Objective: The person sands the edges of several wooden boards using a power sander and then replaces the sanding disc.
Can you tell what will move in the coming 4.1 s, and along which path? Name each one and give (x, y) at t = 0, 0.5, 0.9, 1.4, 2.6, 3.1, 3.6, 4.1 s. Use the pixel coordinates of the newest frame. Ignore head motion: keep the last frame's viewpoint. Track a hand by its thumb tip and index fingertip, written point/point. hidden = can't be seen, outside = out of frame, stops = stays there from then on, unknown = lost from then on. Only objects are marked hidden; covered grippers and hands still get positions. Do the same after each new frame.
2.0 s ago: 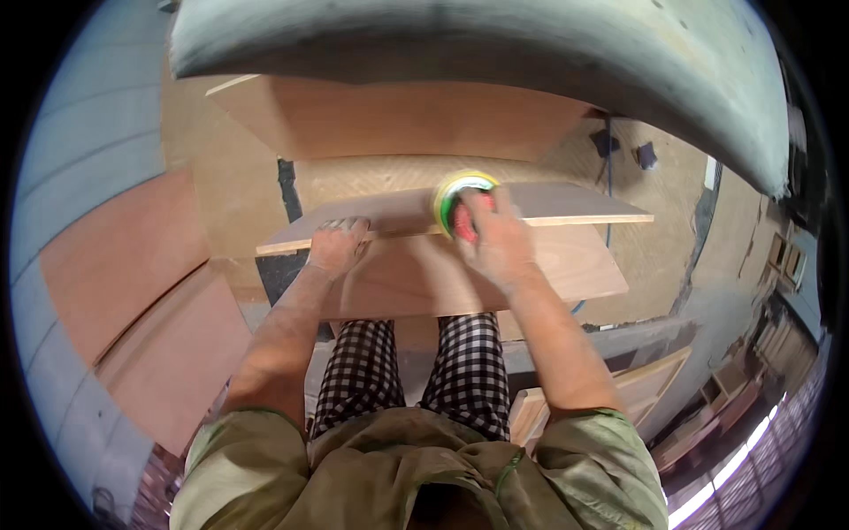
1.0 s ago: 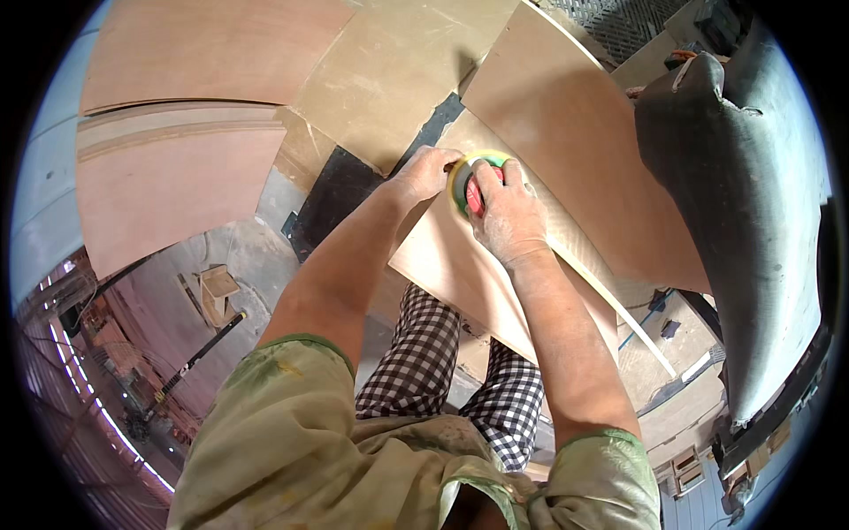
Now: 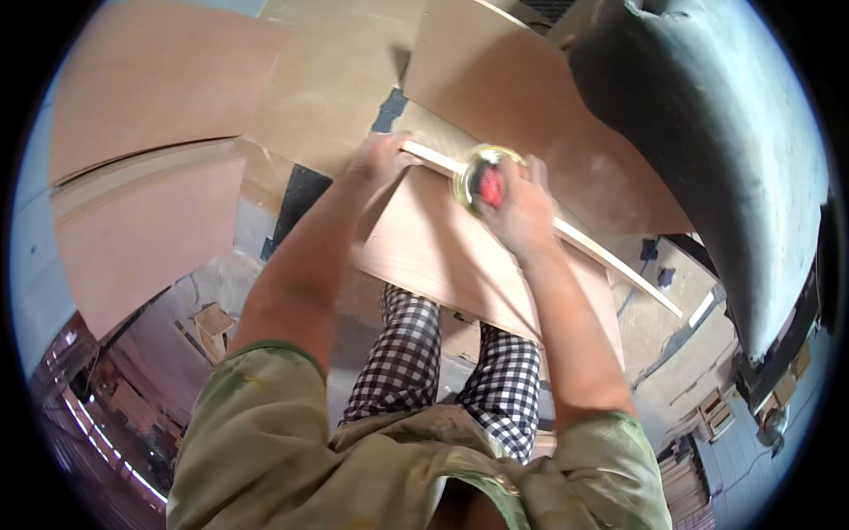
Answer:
red and yellow power sander: (488, 183) (543, 218) (612, 262) (657, 303) (614, 266) (453, 164) (592, 300) (555, 315)
plywood board: (537, 216) (549, 226) (538, 228) (525, 230) (511, 205) (543, 214) (538, 169) (532, 149)
plywood board: (464, 262) (464, 262) (464, 262) (464, 262) (464, 262) (464, 262) (464, 262) (487, 249)
left hand: (421, 160)/(418, 147) (440, 181)/(433, 159) (460, 190)/(450, 173) (430, 181)/(432, 169) (409, 160)/(406, 149) (419, 154)/(425, 134) (467, 90)/(469, 73) (461, 262)/(464, 252)
right hand: (489, 207)/(502, 169) (536, 236)/(561, 204) (601, 260)/(632, 246) (653, 301)/(674, 299) (607, 275)/(634, 252) (460, 187)/(467, 147) (583, 316)/(617, 282) (551, 333)/(573, 298)

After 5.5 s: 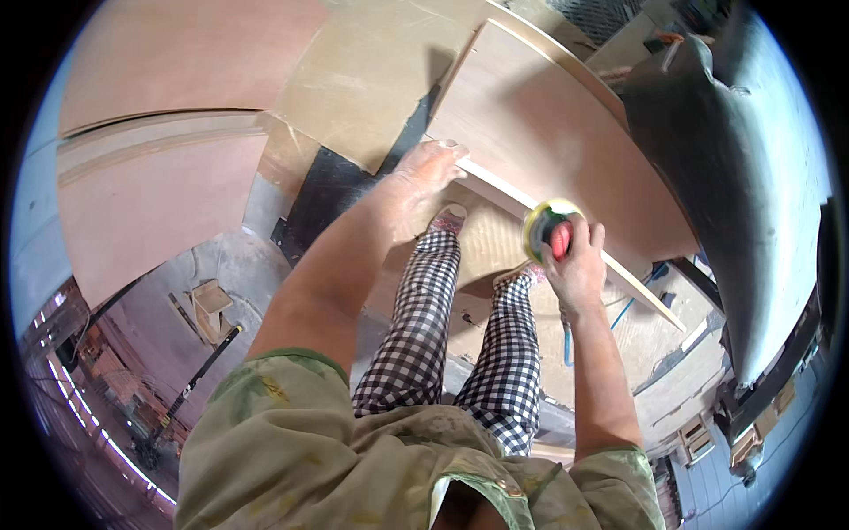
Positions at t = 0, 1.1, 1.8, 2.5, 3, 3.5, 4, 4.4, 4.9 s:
red and yellow power sander: (553, 235) (556, 236) (633, 289) (641, 313) (670, 347) (663, 343) (651, 322) (636, 311) (652, 332)
plywood board: (544, 228) (563, 248) (549, 246) (541, 258) (541, 253) (534, 245) (541, 260) (533, 260) (522, 254)
left hand: (459, 174)/(459, 157) (463, 196)/(456, 181) (514, 233)/(509, 217) (499, 238)/(500, 226) (494, 234)/(497, 220) (499, 232)/(495, 216) (471, 231)/(472, 215) (457, 228)/(460, 211) (446, 219)/(456, 206)
right hand: (541, 245)/(561, 212) (549, 255)/(581, 226) (621, 293)/(649, 287) (639, 316)/(663, 315) (665, 341)/(680, 345) (660, 337)/(677, 338) (645, 319)/(665, 317) (629, 316)/(652, 312) (644, 328)/(666, 327)

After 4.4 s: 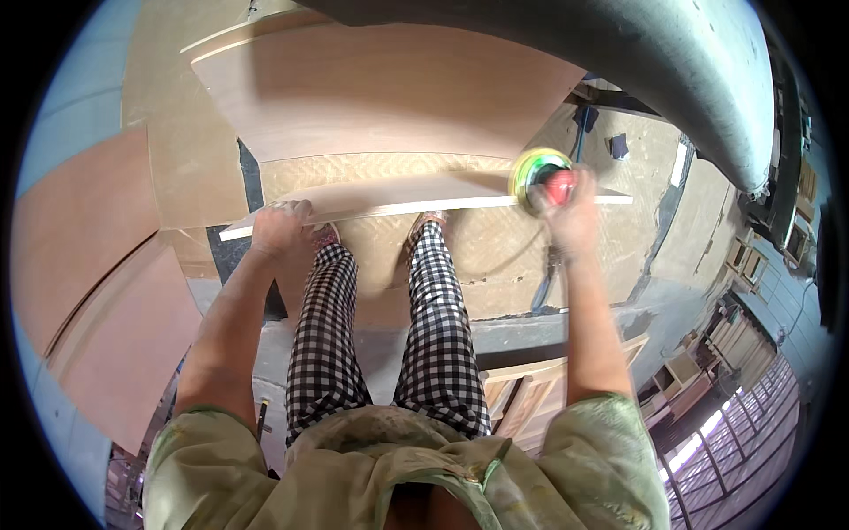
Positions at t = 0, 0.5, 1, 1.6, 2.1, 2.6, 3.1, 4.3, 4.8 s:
red and yellow power sander: (547, 183) (587, 193) (599, 194) (552, 194) (571, 203) (505, 204) (438, 205) (290, 209) (280, 222)
plywood board: (424, 197) (415, 198) (419, 191) (420, 204) (411, 199) (400, 200) (391, 207) (392, 188) (389, 194)
left hand: (309, 225)/(302, 209) (294, 225)/(295, 208) (292, 219)/(289, 204) (289, 234)/(291, 215) (295, 221)/(292, 209) (281, 224)/(275, 216) (294, 228)/(288, 215) (274, 216)/(271, 202) (282, 222)/(280, 207)
right hand: (539, 194)/(569, 172) (572, 196)/(602, 178) (588, 198)/(617, 183) (549, 206)/(580, 182) (561, 209)/(592, 189) (489, 220)/(514, 180) (426, 224)/(437, 177) (305, 230)/(293, 190) (296, 233)/(276, 197)

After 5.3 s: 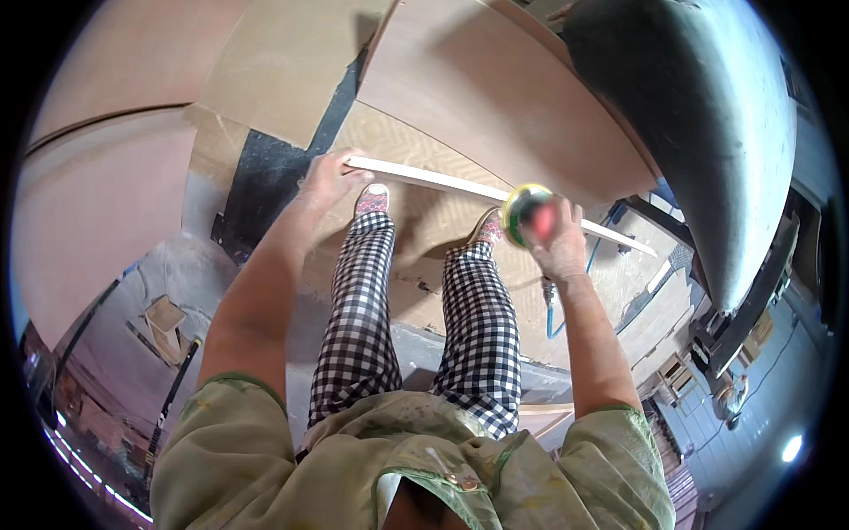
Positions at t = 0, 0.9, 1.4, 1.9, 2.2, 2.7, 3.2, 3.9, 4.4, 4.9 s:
red and yellow power sander: (532, 217) (612, 270) (757, 320) hidden hidden hidden hidden hidden (780, 243) (780, 243)
plywood board: (497, 106) (497, 106) (497, 106) (497, 106) outside (434, 242) (375, 300) (384, 307) (413, 372) (395, 298)
plywood board: (491, 192) (490, 212) (495, 166) (497, 115) (506, 114) (474, 243) (400, 298) (409, 296) (425, 384) (398, 325)
plywood board: (566, 21) (566, 21) (566, 21) (566, 21) outside (513, 166) (431, 185) (437, 189) (404, 260) (204, 240)
left hand: (370, 176)/(366, 161) (425, 208)/(424, 193) (438, 127)/(437, 114) (443, 37)/outside (464, 38)/outside (418, 188)/(431, 168) (279, 102)/(250, 95) (307, 133)/(279, 154) (198, 292)/(189, 305) (171, 424)/(181, 431)
right hand: (528, 230)/(553, 198) (623, 286)/(650, 267) (756, 367)/(776, 364) unknown

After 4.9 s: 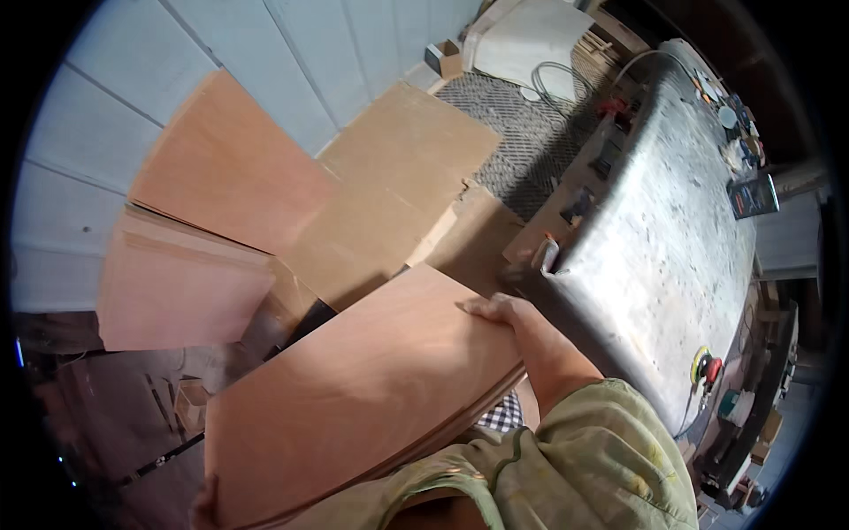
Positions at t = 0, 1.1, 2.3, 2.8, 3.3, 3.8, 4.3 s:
plywood board: (424, 441) (472, 198) (566, 43) (648, 54) (672, 57) (652, 35) (669, 51)
plywood board: (430, 448) (490, 161) (614, 23) (679, 49) (707, 45) (679, 15) (676, 34)
plywood board: (358, 391) (440, 175) (504, 70) (575, 77) (597, 87) (588, 85) (611, 108)
left hand: (226, 480)/(226, 489) (290, 274)/(298, 303) (503, 77)/(490, 52) (602, 81)/(588, 61) (600, 84)/(630, 82) (608, 79)/(610, 84) (629, 83)/(647, 88)
right hand: (461, 309)/(458, 304) (503, 139)/(511, 143) (556, 93)/(545, 101) (545, 70)/(576, 94) (580, 106)/(605, 107) (575, 95)/(600, 105) (624, 119)/(649, 126)

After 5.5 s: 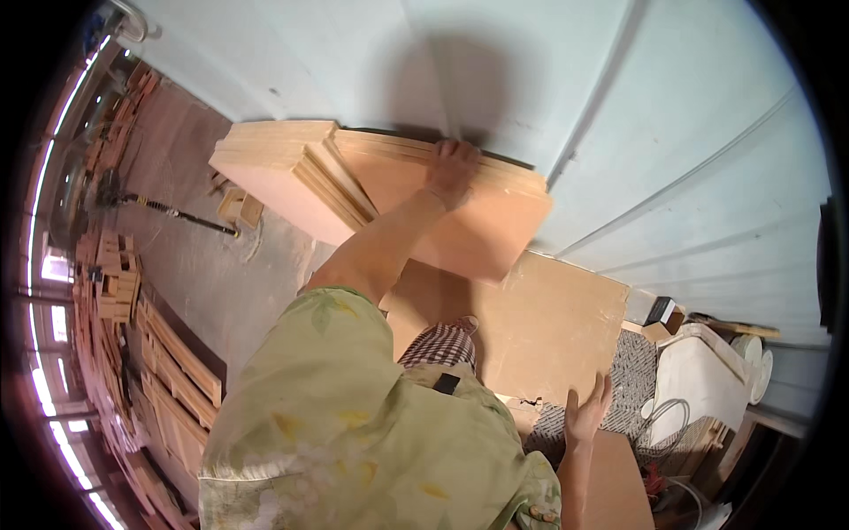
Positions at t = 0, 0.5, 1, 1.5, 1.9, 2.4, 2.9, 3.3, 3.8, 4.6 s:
stack of plywood boards: (444, 192) (376, 284) (397, 314) (350, 375) (325, 474) outside outside outside stops
plywood board: (451, 219) (377, 295) (389, 334) (334, 375) (305, 461) outside outside outside outside outside
left hand: (469, 190)/(471, 156) (377, 290)/(389, 257) (334, 302)/(348, 280) (327, 312)/(344, 311) (311, 431)/(321, 439) (332, 527)/outside outside outside outside (379, 526)/(389, 528)
right hand: (572, 393)/(601, 373) (474, 335)/(481, 304) (410, 354)/(420, 341) (338, 421)/(356, 421) (300, 491)/(310, 497) outside outside outside outside outside

